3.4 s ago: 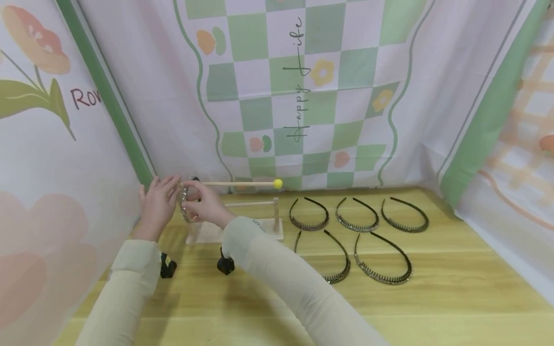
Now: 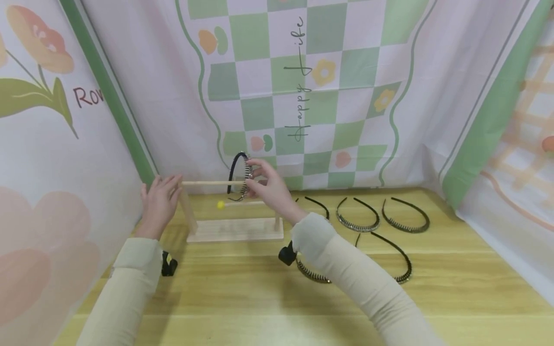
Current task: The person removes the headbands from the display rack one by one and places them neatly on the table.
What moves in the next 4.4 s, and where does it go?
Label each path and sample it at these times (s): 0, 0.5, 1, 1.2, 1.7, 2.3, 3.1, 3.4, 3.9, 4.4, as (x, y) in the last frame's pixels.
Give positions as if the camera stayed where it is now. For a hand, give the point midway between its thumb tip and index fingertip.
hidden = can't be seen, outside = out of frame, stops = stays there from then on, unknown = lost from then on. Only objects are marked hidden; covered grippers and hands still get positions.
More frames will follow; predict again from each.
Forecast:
black toothed headband with rhinestones: (240, 177) (257, 175) (278, 172) (286, 172) (304, 171) (334, 173) (372, 182) (387, 186) (405, 196) (426, 211)
right hand: (258, 172) (277, 171) (299, 168) (307, 166) (327, 166) (358, 168) (396, 178) (410, 183) (430, 193) (447, 209)

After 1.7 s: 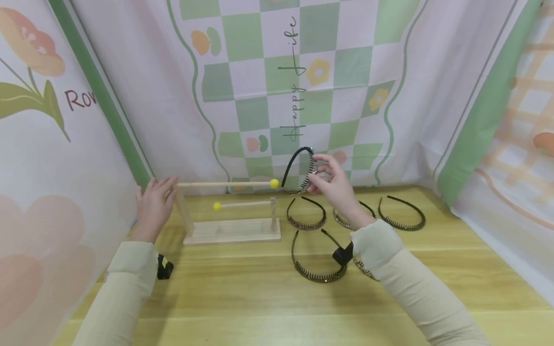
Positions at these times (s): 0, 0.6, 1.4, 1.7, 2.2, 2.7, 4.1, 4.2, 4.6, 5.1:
black toothed headband with rhinestones: (299, 171) (330, 172) (367, 181) (382, 185) (401, 195) (421, 209) (437, 254) (437, 255) stops
right hand: (322, 165) (353, 167) (391, 177) (405, 181) (425, 191) (442, 207) (455, 270) (452, 272) (451, 277) (450, 262)

